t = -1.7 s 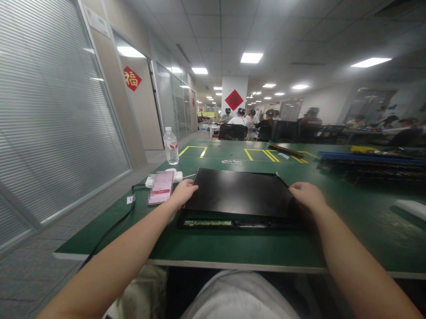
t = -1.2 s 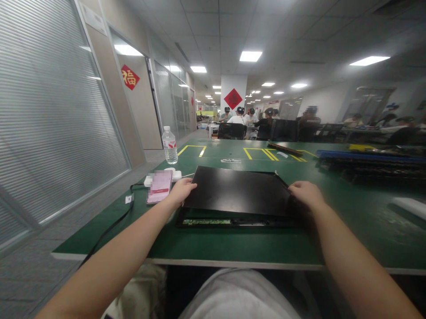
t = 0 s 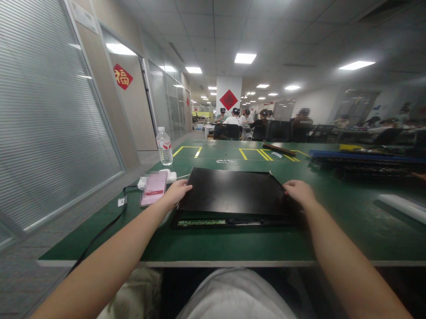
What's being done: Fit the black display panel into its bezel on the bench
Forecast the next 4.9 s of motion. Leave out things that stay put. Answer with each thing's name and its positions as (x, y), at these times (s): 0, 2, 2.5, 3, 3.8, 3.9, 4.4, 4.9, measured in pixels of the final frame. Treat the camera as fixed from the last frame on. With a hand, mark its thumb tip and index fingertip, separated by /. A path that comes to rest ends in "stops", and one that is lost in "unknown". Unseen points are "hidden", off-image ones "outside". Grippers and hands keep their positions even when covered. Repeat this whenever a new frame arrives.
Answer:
left hand: (196, 188)/(198, 182) (193, 193)/(191, 192) (188, 190)/(191, 193) (188, 191)/(192, 192) (198, 206)/(199, 189) (197, 212)/(201, 192) (190, 219)/(205, 194) (191, 218)/(209, 199)

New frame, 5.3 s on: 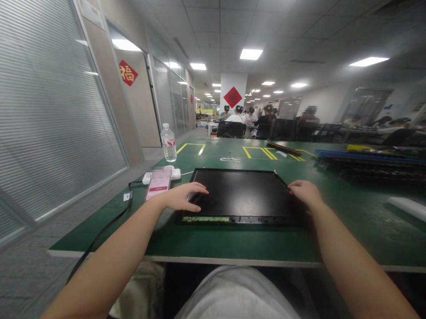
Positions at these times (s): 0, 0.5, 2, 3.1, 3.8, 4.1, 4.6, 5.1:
left hand: (198, 210)/(209, 195) (191, 193)/(200, 187) (186, 192)/(197, 184) (187, 192)/(196, 185) (196, 184)/(198, 174) (201, 187)/(196, 174) (202, 189)/(201, 178) (201, 187)/(201, 174)

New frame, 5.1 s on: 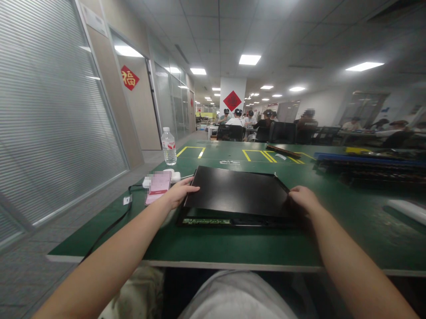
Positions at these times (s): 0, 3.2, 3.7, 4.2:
black display panel: (238, 191) hidden (302, 179) (297, 178)
left hand: (201, 190)/(201, 178) (158, 198)/(154, 190) (159, 184)/(149, 179) (153, 177)/(150, 176)

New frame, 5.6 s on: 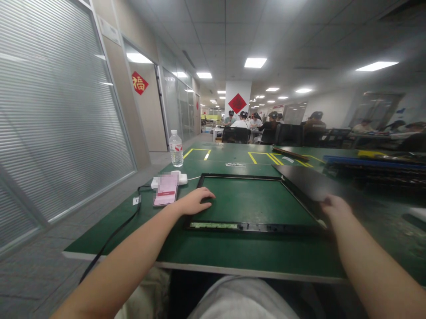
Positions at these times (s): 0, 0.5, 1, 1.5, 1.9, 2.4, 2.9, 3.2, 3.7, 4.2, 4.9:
black display panel: hidden (308, 174) (266, 178) (251, 183) (244, 187) (239, 189) (241, 189) (239, 188) (241, 191) stops
left hand: (211, 205)/(216, 200) (213, 197)/(214, 187) (199, 174)/(202, 176) (201, 181)/(201, 174) (198, 182)/(198, 171) (190, 190)/(193, 178) (198, 184)/(195, 179) (201, 184)/(196, 180) (203, 190)/(201, 183) (209, 194)/(204, 187) (210, 191)/(205, 187)

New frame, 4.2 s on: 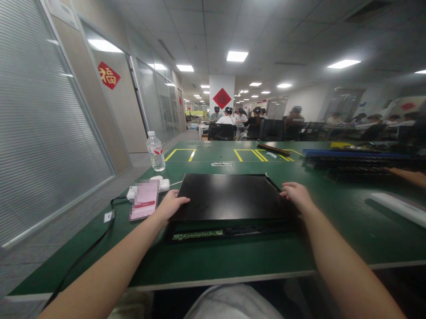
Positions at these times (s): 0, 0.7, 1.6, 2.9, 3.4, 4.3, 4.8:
left hand: (193, 200)/(187, 193) (193, 197)/(189, 192) (192, 199)/(189, 192) (193, 198)/(189, 196) (190, 205)/(187, 204) (192, 207)/(188, 204) (194, 211)/(192, 197)

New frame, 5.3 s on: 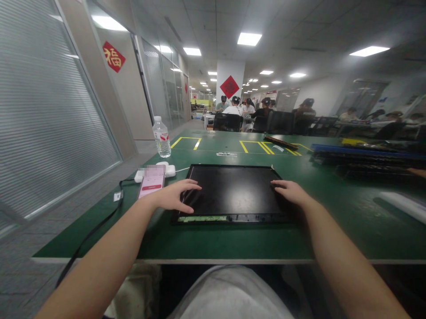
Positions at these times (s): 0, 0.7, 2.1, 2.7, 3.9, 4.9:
left hand: (192, 212)/(201, 190) (191, 214)/(206, 193) (184, 188)/(192, 185) (184, 189)/(192, 183) (185, 189)/(192, 182) (188, 183)/(191, 171)
right hand: (275, 189)/(270, 184) (277, 189)/(270, 187) (290, 192)/(282, 186) stops

